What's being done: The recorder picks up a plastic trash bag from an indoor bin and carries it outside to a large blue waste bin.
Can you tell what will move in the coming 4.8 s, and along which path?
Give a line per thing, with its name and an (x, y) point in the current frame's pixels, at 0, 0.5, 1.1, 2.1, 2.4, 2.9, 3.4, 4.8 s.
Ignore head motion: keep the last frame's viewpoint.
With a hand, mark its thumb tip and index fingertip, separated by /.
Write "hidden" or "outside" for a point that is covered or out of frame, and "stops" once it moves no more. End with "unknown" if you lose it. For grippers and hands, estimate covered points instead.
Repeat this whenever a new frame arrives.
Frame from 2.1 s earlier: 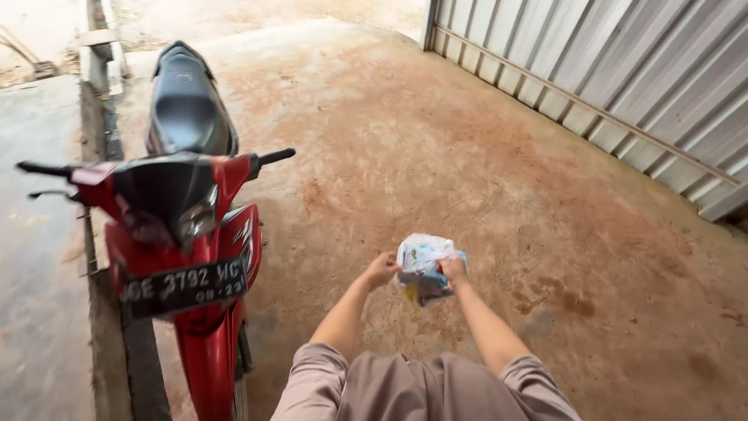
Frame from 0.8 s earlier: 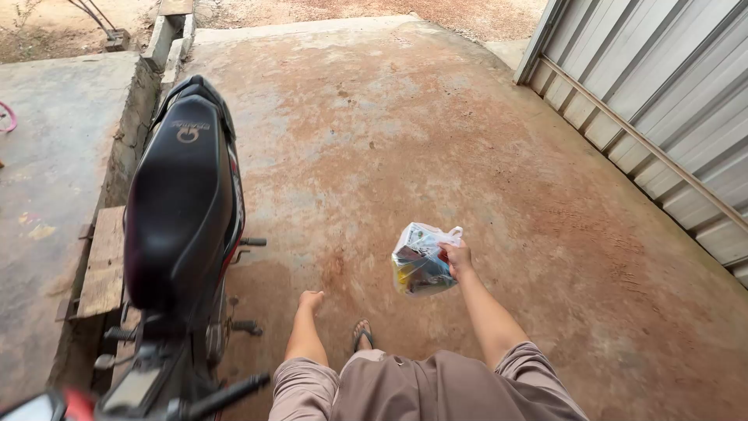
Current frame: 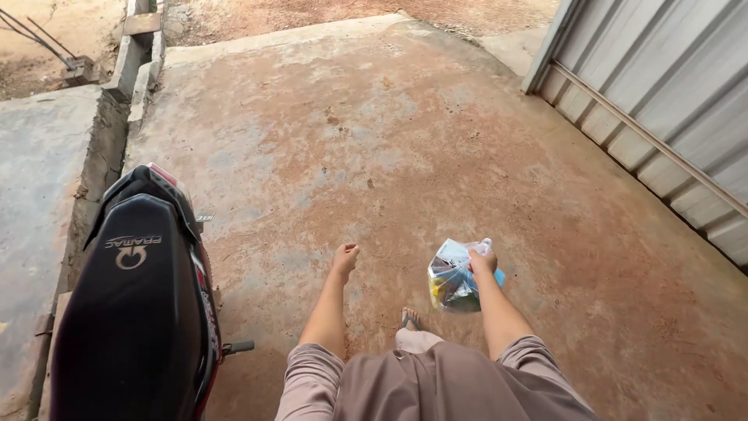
translucent plastic trash bag: (458, 276) (453, 188) (391, 114) (360, 66) (327, 36) (326, 29) (324, 18) outside
left hand: (359, 247)/(356, 244) (345, 202)/(342, 205) (318, 141)/(315, 145) (276, 79)/(274, 83) (257, 73)/(254, 77) (252, 22)/(251, 25) (245, 9)/(244, 12) outside
right hand: (468, 246)/(473, 250) (455, 171)/(461, 174) (402, 99)/(403, 102) (362, 55)/(366, 58) (333, 20)/(334, 22) (330, 18)/(333, 20) (325, 9)/(328, 11) outside

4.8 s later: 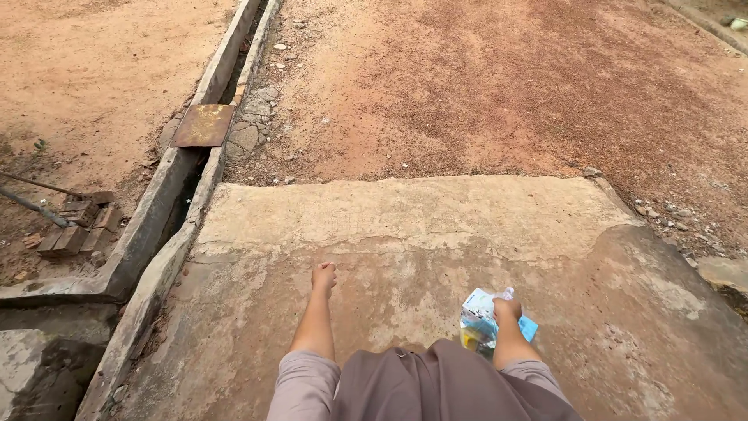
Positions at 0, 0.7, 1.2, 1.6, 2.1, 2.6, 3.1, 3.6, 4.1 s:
translucent plastic trash bag: (485, 320) (426, 190) (442, 182) (428, 141) (401, 102) (417, 112) (404, 63) (394, 44) (410, 48)
left hand: (336, 260)/(334, 260) (317, 209)/(315, 212) (344, 138)/(342, 139) (339, 126)/(337, 128) (329, 110)/(326, 113) (342, 77)/(342, 79) (346, 67)/(344, 70) (345, 45)/(344, 47) (357, 27)/(356, 29)
right hand: (492, 292)/(496, 297) (439, 172)/(442, 175) (448, 166)/(450, 171) (432, 130)/(434, 133) (411, 91)/(413, 94) (421, 99)/(423, 102) (408, 56)/(411, 57) (400, 37)/(401, 38) (414, 39)/(416, 41)

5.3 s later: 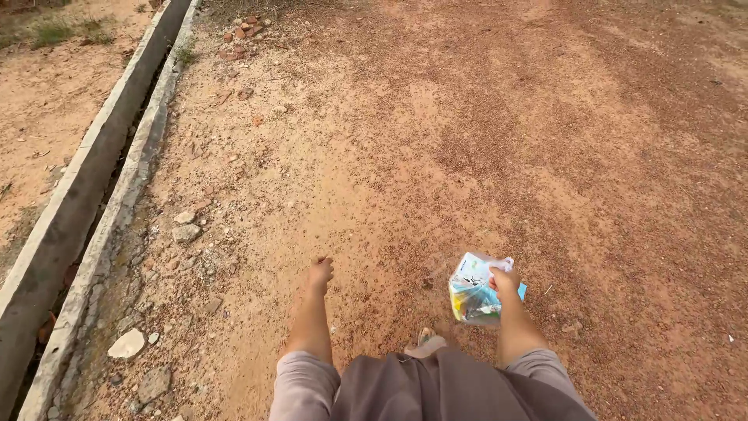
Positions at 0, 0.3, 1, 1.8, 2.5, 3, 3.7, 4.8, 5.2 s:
translucent plastic trash bag: (478, 289) (490, 255) (444, 125) (481, 105) (458, 48) (471, 48) outside outside outside
left hand: (329, 258)/(328, 259) (355, 207)/(354, 209) (351, 153)/(346, 156) (396, 66)/(394, 69) (387, 59)/(384, 63) (404, 16)/(402, 17) (396, 10)/(394, 14) outside outside
right hand: (489, 264)/(493, 267) (498, 229)/(503, 234) (458, 108)/(461, 110) (485, 88)/(488, 91) (465, 35)/(467, 37) (476, 35)/(478, 38) outside outside outside

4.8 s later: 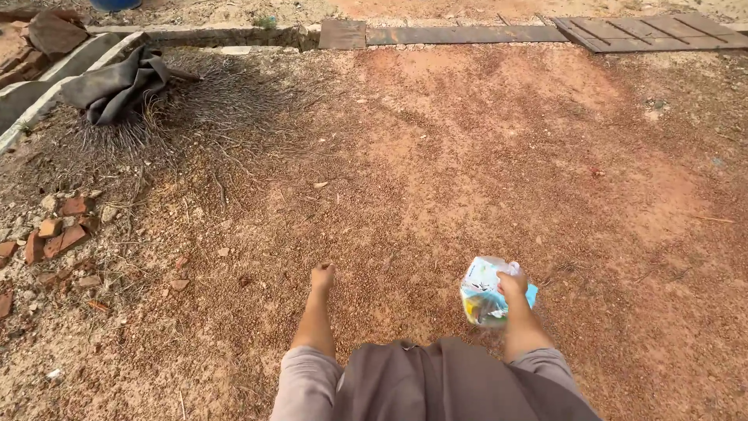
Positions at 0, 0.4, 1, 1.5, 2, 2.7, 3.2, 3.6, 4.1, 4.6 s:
translucent plastic trash bag: (489, 292) (444, 202) (452, 174) (442, 110) (425, 74) (439, 57) (420, 7) (420, 10) (430, 10) outside
left hand: (333, 263)/(331, 263) (321, 227)/(318, 229) (343, 130)/(341, 132) (350, 101)/(349, 103) (346, 74)/(344, 77) (366, 34)/(365, 37) (359, 26)/(358, 29) (365, 11)/(364, 14) outside outside
right hand: (496, 271)/(502, 275) (459, 184)/(462, 184) (459, 155)/(462, 158) (447, 96)/(452, 96) (433, 61)/(435, 63) (443, 45)/(449, 44) outside (424, 3)/(426, 5) (431, 1)/(433, 3) outside

